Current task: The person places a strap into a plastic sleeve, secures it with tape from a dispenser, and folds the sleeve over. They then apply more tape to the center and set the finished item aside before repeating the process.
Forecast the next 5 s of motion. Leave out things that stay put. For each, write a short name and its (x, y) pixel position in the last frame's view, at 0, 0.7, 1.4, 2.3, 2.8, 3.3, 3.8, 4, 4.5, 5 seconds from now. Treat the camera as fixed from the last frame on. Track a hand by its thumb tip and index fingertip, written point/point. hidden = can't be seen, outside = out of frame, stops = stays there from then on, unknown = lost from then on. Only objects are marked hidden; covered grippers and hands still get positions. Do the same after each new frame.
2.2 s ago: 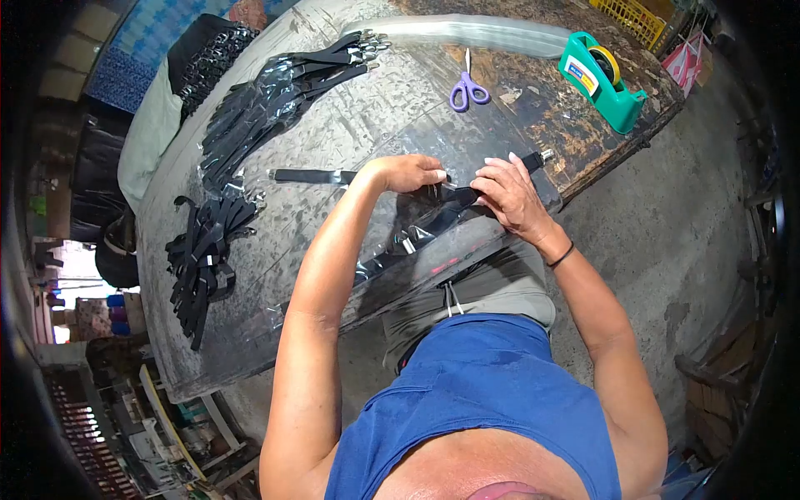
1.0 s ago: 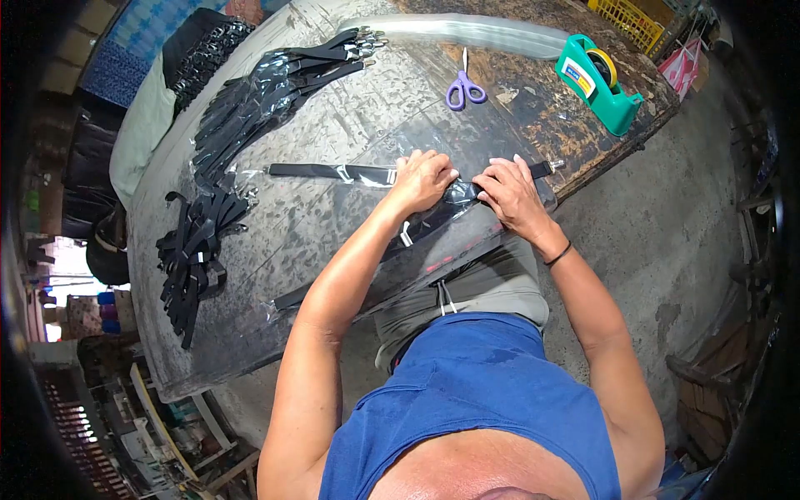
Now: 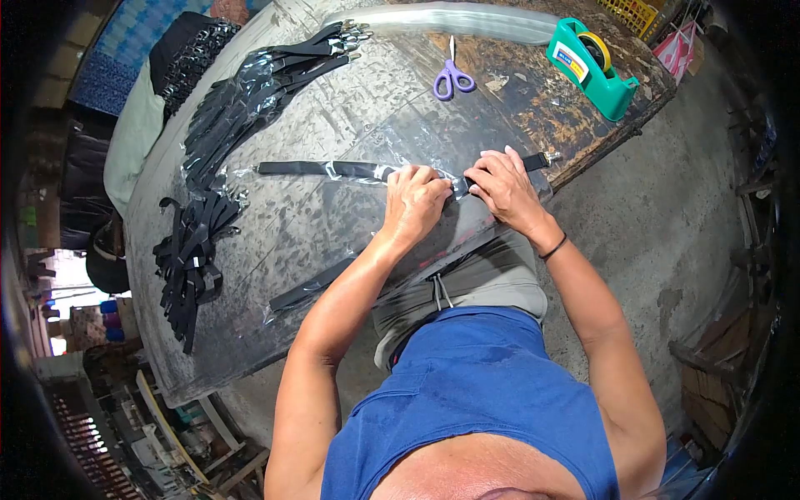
right hand: (474, 190)/(470, 175) (475, 190)/(473, 175) (455, 196)/(455, 182) (454, 196)/(452, 187) (459, 194)/(450, 173) (458, 192)/(449, 169) (459, 189)/(450, 170) (466, 188)/(459, 169) (471, 191)/(465, 176) (471, 192)/(466, 175)

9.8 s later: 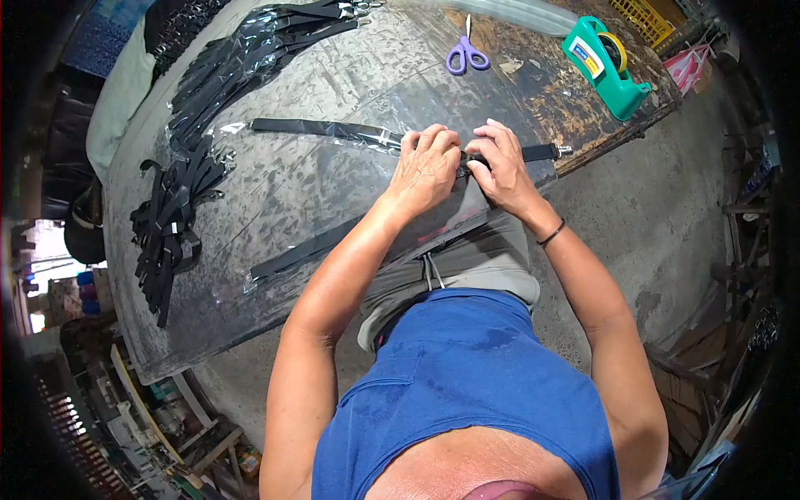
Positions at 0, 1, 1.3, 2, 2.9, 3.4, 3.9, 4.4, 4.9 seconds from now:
left hand: (452, 165)/(457, 154) (451, 162)/(453, 153) (449, 177)/(454, 163) (448, 188)/(458, 166) (472, 213)/(461, 168) stops
right hand: (473, 164)/(472, 151) (464, 164)/(464, 156) (466, 162)/(469, 158) (496, 172)/(488, 158) (480, 191)/(469, 167) (480, 191)/(469, 167) (481, 197)/(468, 168) (485, 187)/(479, 161) (671, 97)/(668, 98)

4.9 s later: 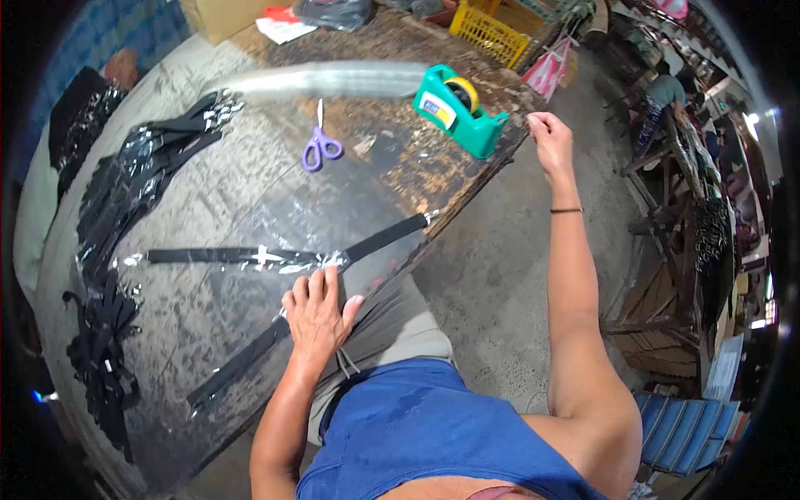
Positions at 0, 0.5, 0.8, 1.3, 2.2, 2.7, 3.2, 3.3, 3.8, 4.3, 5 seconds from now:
small piece of clear tape: hidden (493, 112) (502, 115) (507, 117) (416, 295) (422, 298) (427, 301) (428, 300) (425, 297) (338, 256) (336, 255)
right hand: (528, 117)/(527, 118) (487, 104)/(488, 109) (501, 116)/(504, 116) (508, 120)/(509, 116) (419, 297)/(419, 289) (414, 309)/(417, 295) (426, 297)/(429, 309) (427, 298)/(430, 310) (426, 299)/(430, 299) (344, 254)/(341, 235) (340, 262)/(334, 231)

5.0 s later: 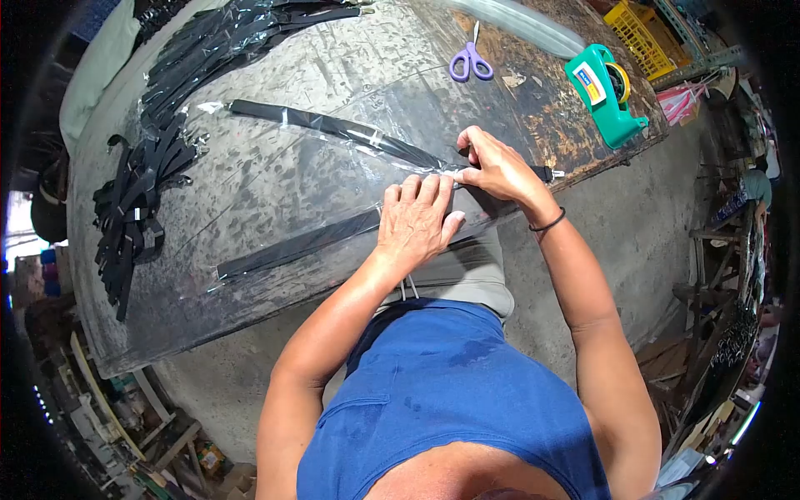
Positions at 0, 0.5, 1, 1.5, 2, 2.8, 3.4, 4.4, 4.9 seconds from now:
right hand: (460, 177)/(466, 146) (472, 178)/(480, 168) (465, 176)/(465, 170) (463, 177)/(464, 167) (460, 181)/(465, 163) (470, 200)/(466, 158) (461, 179)/(476, 163) (650, 112)/(646, 115) (640, 113)/(640, 114)

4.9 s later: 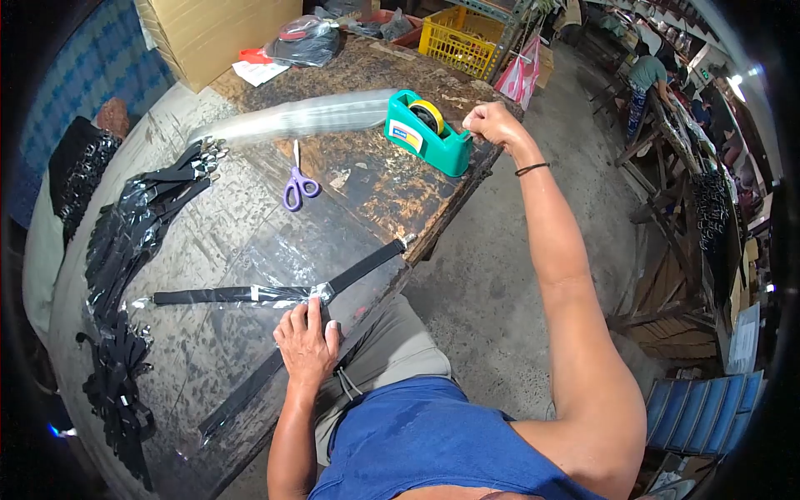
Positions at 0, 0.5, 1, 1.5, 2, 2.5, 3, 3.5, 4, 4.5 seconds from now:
small piece of clear tape: (464, 127) (474, 131) (474, 127) (392, 280) (329, 333) (308, 326) (330, 286) (307, 293) stops
left hand: (332, 326)/(313, 297) (330, 326)/(313, 297) (333, 324)/(314, 298) (330, 326)/(312, 300) (329, 340)/(324, 329) (303, 335)/(306, 334) (311, 333)/(292, 313) (321, 329)/(301, 306) stops
right hand: (463, 126)/(465, 126) (472, 138)/(473, 129) (478, 144)/(476, 120) (390, 270)/(379, 238) (324, 325)/(304, 299) (320, 321)/(313, 320) (330, 287)/(336, 287) (309, 295)/(318, 287) (312, 295)/(318, 286) (313, 291)/(319, 272)

